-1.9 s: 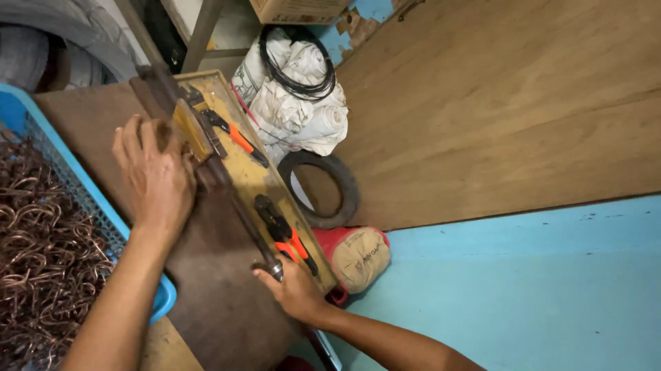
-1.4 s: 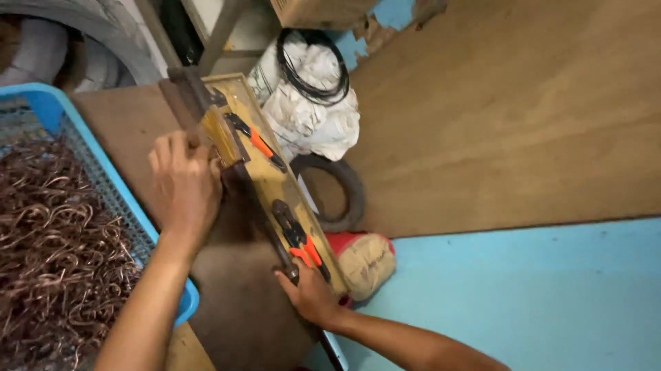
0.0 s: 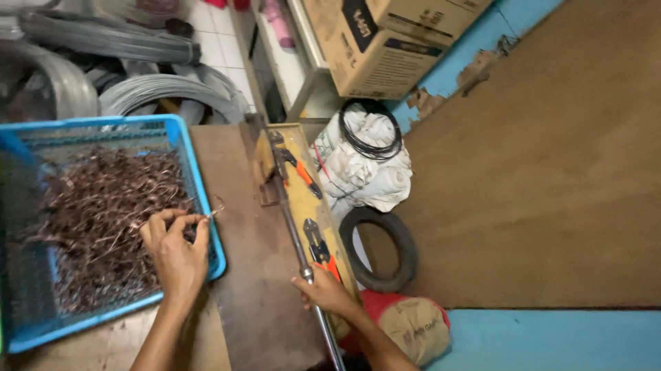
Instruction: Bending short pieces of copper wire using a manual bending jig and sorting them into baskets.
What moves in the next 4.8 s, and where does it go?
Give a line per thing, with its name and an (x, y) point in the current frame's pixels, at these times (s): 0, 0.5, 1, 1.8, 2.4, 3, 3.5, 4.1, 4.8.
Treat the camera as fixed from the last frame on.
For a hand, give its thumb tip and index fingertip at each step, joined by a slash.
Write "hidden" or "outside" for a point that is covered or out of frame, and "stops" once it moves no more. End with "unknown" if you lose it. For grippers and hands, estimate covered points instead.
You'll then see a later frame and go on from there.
metal lever of the bending jig: (299, 247) (296, 247) (296, 247) (296, 247) (296, 247) (296, 247) (296, 247) (302, 243) (314, 231)
short copper wire piece: (214, 212) (200, 252) hidden hidden hidden hidden hidden hidden hidden
short copper wire piece: hidden hidden hidden hidden outside (9, 289) (172, 242) (254, 204) (271, 186)
left hand: (203, 220)/(201, 220) (187, 263)/(184, 261) (80, 293)/(64, 272) outside outside outside (134, 257)/(133, 254) (237, 214)/(231, 215) (257, 184)/(254, 185)
right hand: (293, 279)/(305, 281) (226, 255)/(221, 230) (123, 274)/(113, 244) outside outside (33, 270)/(37, 274) (205, 237)/(204, 225) (306, 293)/(316, 265) (322, 286)/(333, 293)

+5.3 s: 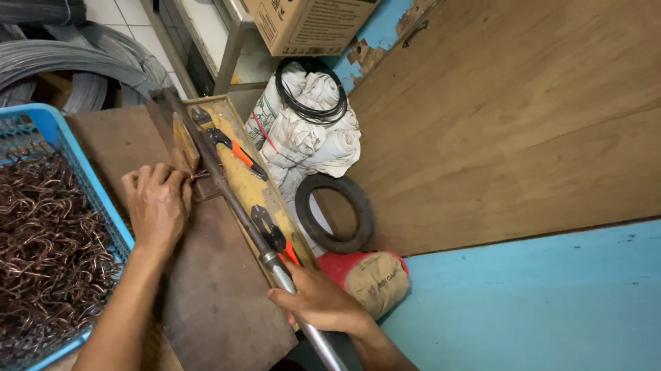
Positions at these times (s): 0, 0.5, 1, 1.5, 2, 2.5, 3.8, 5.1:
metal lever of the bending jig: (253, 233) (252, 233) (251, 235) (247, 242) (248, 242) (245, 245) (249, 242) (247, 247)
short copper wire piece: (199, 176) (197, 171) (189, 167) hidden hidden hidden (194, 171) (173, 230)
left hand: (190, 181)/(185, 174) (190, 173)/(184, 167) (176, 170)/(173, 168) (176, 168)/(175, 167) (178, 167)/(176, 165) (177, 161)/(175, 151) (188, 168)/(186, 168) (160, 247)/(158, 240)
right hand: (269, 292)/(282, 297) (267, 293)/(280, 296) (268, 296)/(280, 296) (263, 299)/(272, 299) (258, 292)/(271, 289) (256, 294)/(268, 273) (261, 297)/(270, 284) (235, 273)/(246, 237)

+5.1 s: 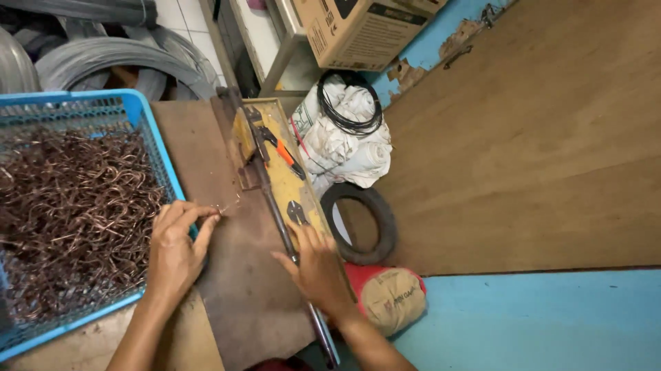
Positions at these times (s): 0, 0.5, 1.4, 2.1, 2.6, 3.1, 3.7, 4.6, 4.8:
short copper wire piece: (227, 205) (196, 226) hidden hidden hidden hidden hidden hidden hidden
left hand: (216, 218)/(214, 213) (185, 237)/(187, 232) (43, 277)/(32, 264) outside outside outside outside outside outside
right hand: (273, 253)/(286, 223) (201, 223)/(199, 203) (140, 207)/(129, 191) outside outside outside outside outside outside

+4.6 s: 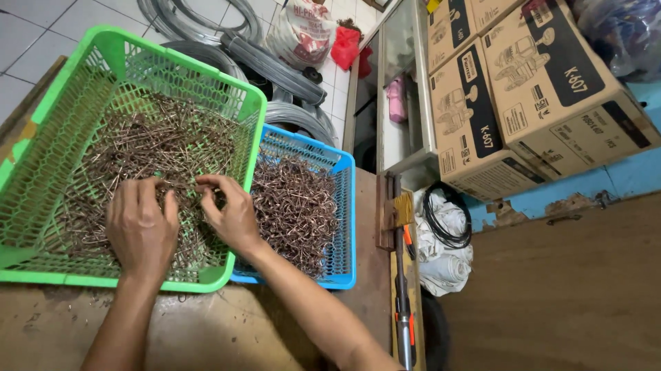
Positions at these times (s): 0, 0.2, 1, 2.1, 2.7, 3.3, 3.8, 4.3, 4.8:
metal lever of the bending jig: (401, 284) (401, 284) (401, 284) (417, 293) (417, 292) (412, 293) (407, 298) stops
short copper wire piece: (184, 185) (198, 185) (368, 223) (392, 237) (394, 232) (391, 228) stops
left hand: (168, 192)/(155, 183) (179, 191)/(175, 179) (351, 223)/(352, 221) (384, 231)/(378, 234) (388, 226)/(383, 227) (386, 223)/(383, 223) (392, 217)/(380, 222) stops
right hand: (204, 193)/(200, 181) (220, 189)/(214, 177) (397, 247)/(396, 236) (428, 327)/(432, 332) (429, 328)/(437, 337) (425, 331)/(432, 338) (421, 330)/(415, 321) stops

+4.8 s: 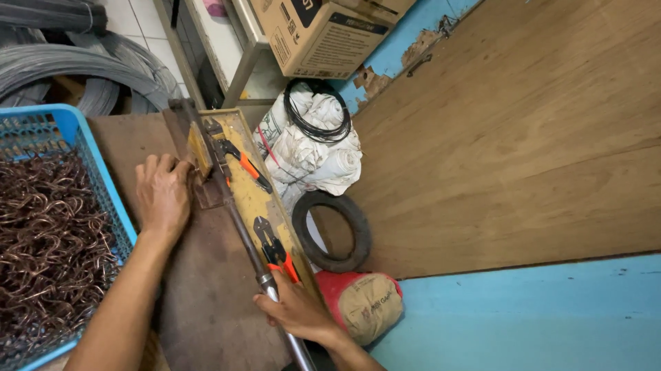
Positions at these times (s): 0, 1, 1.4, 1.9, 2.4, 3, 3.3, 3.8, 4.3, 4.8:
metal lever of the bending jig: (252, 250) (251, 253) (250, 252) (249, 251) (251, 251) (255, 255) (258, 254) (249, 252) (263, 242) (259, 246)
left hand: (185, 163)/(189, 170) (193, 167)/(187, 158) (183, 168)/(187, 163) (181, 169)/(184, 163) (186, 158)/(172, 133) (187, 153)/(180, 152) (182, 157)/(183, 147) (193, 172)/(192, 163) (197, 177)/(197, 175) (189, 181)/(192, 185)
right hand: (256, 297)/(262, 282) (253, 291)/(273, 277) (251, 293)/(271, 274) (251, 291)/(263, 286) (253, 289)/(268, 289) (257, 294)/(270, 290) (259, 295)/(274, 287) (252, 292)/(270, 278) (266, 280)/(280, 270) (261, 285)/(274, 271)

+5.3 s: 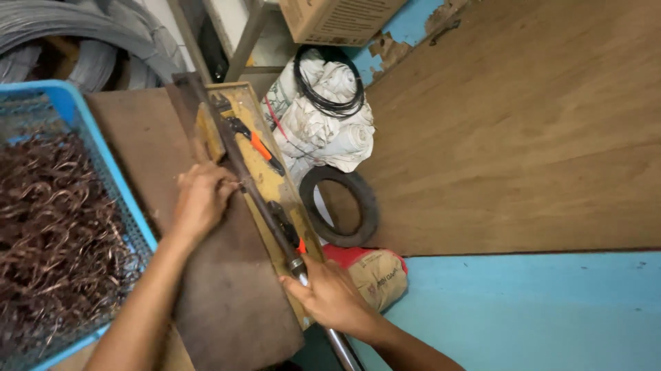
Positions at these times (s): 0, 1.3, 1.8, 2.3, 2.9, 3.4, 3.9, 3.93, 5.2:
metal lever of the bending jig: (279, 235) (255, 249) stops
short copper wire piece: (239, 185) (77, 293) hidden hidden hidden hidden hidden hidden hidden
left hand: (236, 183)/(236, 186) (62, 302)/(55, 297) outside outside outside outside outside outside outside
right hand: (283, 277)/(295, 273) (189, 297)/(191, 258) outside/(13, 318) outside outside outside outside outside (28, 269)/(23, 263)

